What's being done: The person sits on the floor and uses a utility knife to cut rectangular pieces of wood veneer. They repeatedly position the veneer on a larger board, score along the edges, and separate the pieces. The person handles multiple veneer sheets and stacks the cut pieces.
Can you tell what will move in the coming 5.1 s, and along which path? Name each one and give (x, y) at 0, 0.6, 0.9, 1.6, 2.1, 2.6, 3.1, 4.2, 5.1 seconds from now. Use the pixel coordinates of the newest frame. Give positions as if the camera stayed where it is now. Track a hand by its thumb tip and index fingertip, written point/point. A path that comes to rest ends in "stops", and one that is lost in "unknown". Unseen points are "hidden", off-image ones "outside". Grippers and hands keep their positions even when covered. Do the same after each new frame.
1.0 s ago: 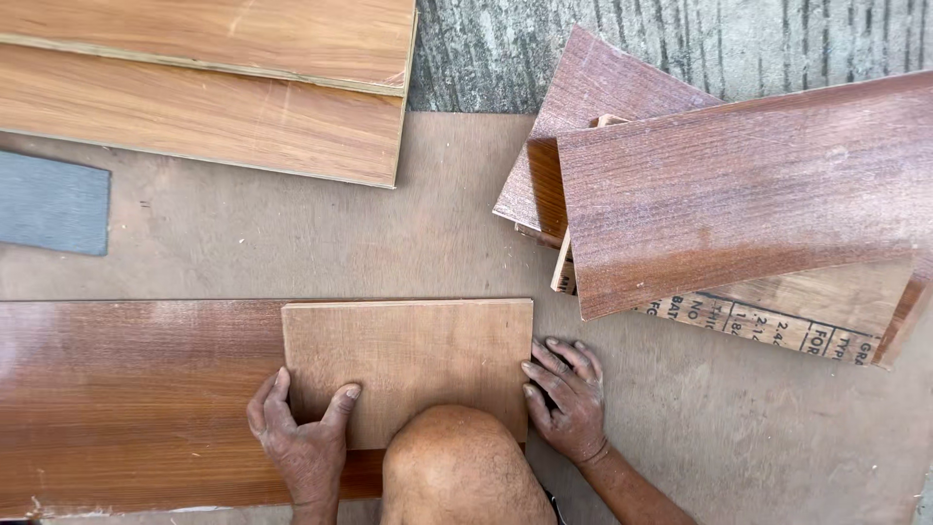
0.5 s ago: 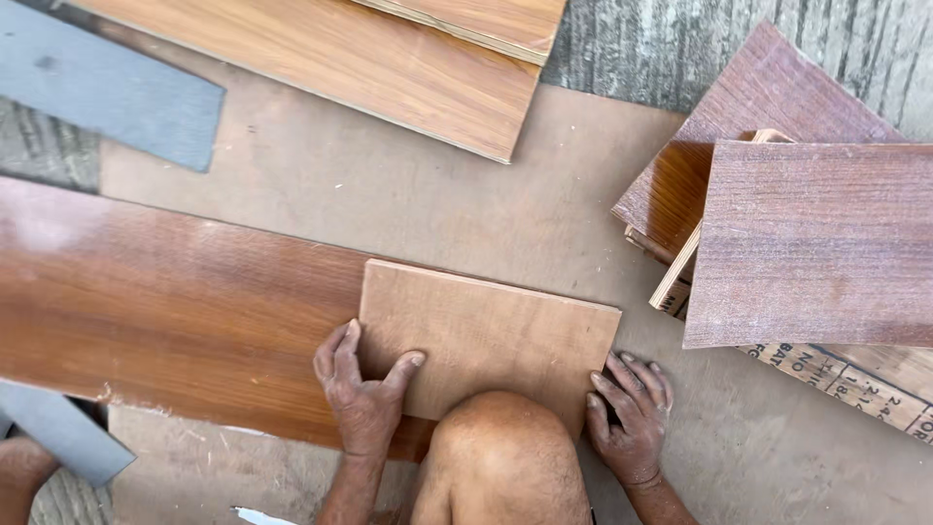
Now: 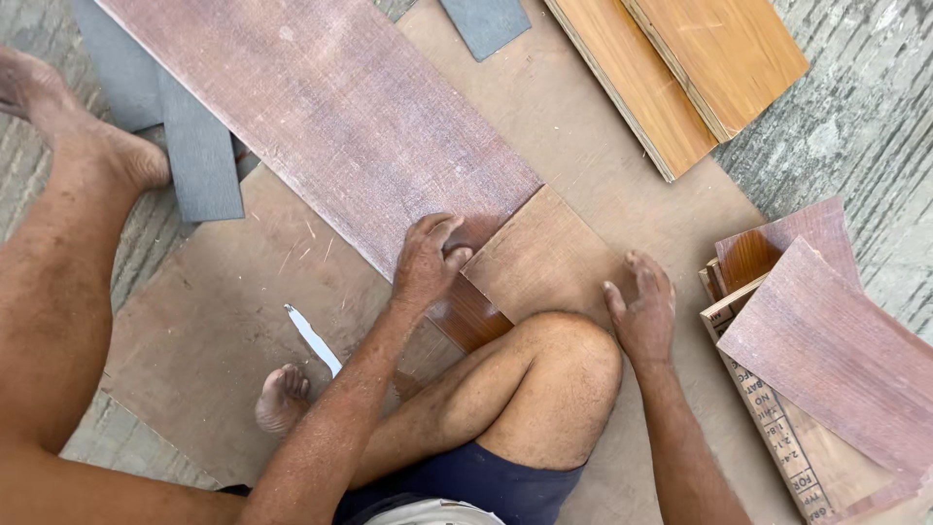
small rectangular plywood board: (547, 270) (553, 266) (557, 263) (548, 266) (546, 271) (546, 275) (553, 282) (545, 293) (549, 287)
white utility knife: (313, 340) (313, 340) (313, 340) (315, 371) (313, 354) (473, 246) (526, 199) (495, 233) (525, 201)
left hand: (473, 259)/(459, 222) (472, 273)/(470, 268) (427, 279)/(418, 264) (337, 351)/(318, 325) (351, 363)/(324, 357) (465, 269)/(459, 273) (517, 226)/(514, 224) (456, 260)/(451, 259) (502, 222)/(497, 224)
right hand: (606, 287)/(630, 258) (585, 236)/(606, 217) (582, 236)/(602, 217) (559, 194)/(573, 191) (557, 195)/(570, 194) (554, 196)/(566, 195) (558, 203)/(570, 200) (535, 205)/(544, 196) (545, 204)/(554, 196)

